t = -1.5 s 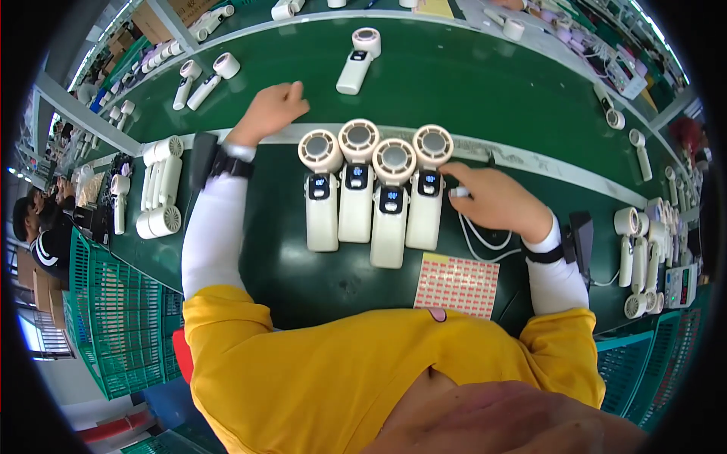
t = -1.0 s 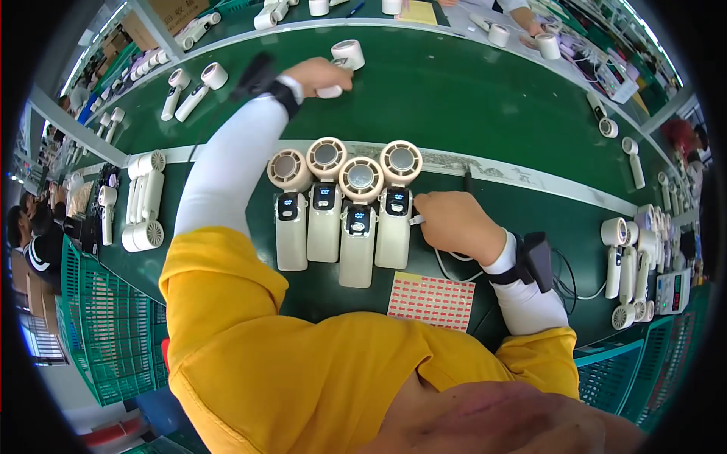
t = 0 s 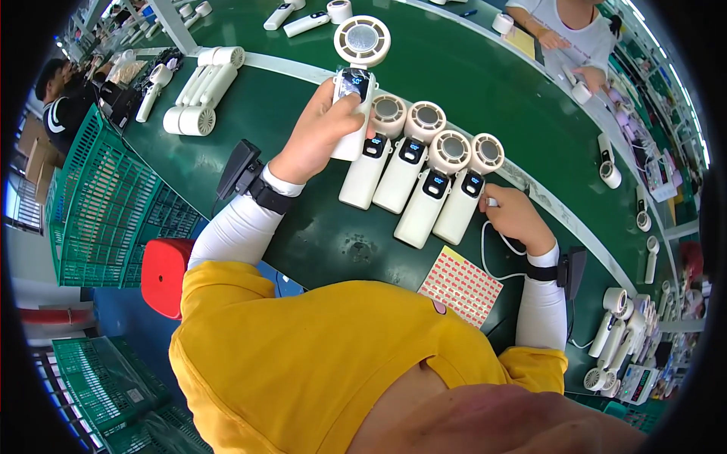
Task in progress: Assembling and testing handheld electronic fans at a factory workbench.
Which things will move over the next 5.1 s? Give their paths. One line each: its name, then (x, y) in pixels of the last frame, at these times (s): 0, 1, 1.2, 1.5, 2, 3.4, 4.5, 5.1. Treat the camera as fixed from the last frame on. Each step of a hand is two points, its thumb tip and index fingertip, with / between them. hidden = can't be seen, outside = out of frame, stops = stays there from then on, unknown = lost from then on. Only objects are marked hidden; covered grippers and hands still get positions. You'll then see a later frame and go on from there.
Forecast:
white handheld fan: (354, 89) (356, 99) (357, 101) (356, 103) (347, 99) (354, 105) (358, 110) (358, 111)
left hand: (357, 113)/(366, 89) (351, 120)/(364, 100) (351, 121)/(365, 100) (351, 117)/(361, 100) (340, 126)/(360, 95) (343, 130)/(356, 99) (348, 133)/(364, 102) (359, 141)/(364, 113)

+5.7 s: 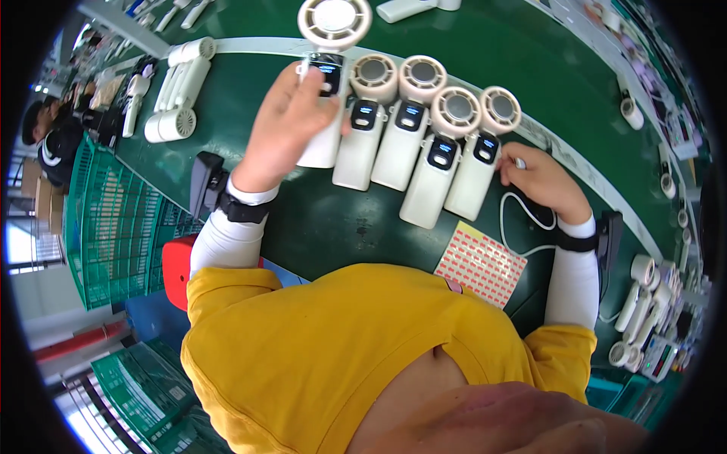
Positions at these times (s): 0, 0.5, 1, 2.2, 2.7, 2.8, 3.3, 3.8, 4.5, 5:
white handheld fan: (325, 82) (324, 100) (335, 104) stops
white handheld fan: (484, 152) (479, 146) (613, 148) (612, 233) (609, 253) (603, 284) hidden (550, 56) (607, 183) (607, 199)
white charging cable: (503, 221) (487, 228) (562, 257) (606, 302) (628, 330) (628, 300) (607, 197) (610, 293) (599, 271) (590, 271)
left hand: (332, 94)/(335, 76) (332, 98)/(312, 95) (586, 203)/(582, 163) (549, 243)/(565, 195) (542, 262)/(570, 199) (563, 310)/(586, 239) unknown
right hand: (504, 169)/(500, 167) (481, 134)/(477, 142) (662, 154)/(632, 118) (688, 303)/(656, 184) unknown

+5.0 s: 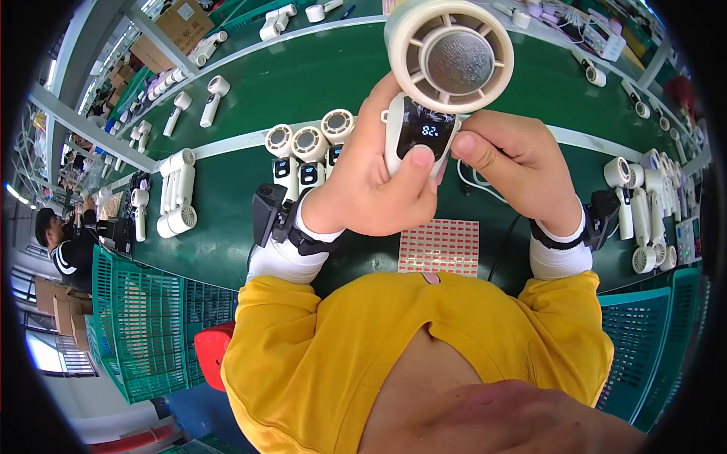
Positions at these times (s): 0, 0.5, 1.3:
white handheld fan: (427, 125) (255, 84) (149, 360)
white charging cable: (467, 179) (489, 146) (511, 138)
left hand: (424, 155)/(428, 89) (277, 103)/(280, 61) (171, 272)/(127, 209)
right hand: (459, 144)/(459, 161) (582, 95)/(557, 90) (622, 96)/(589, 76)

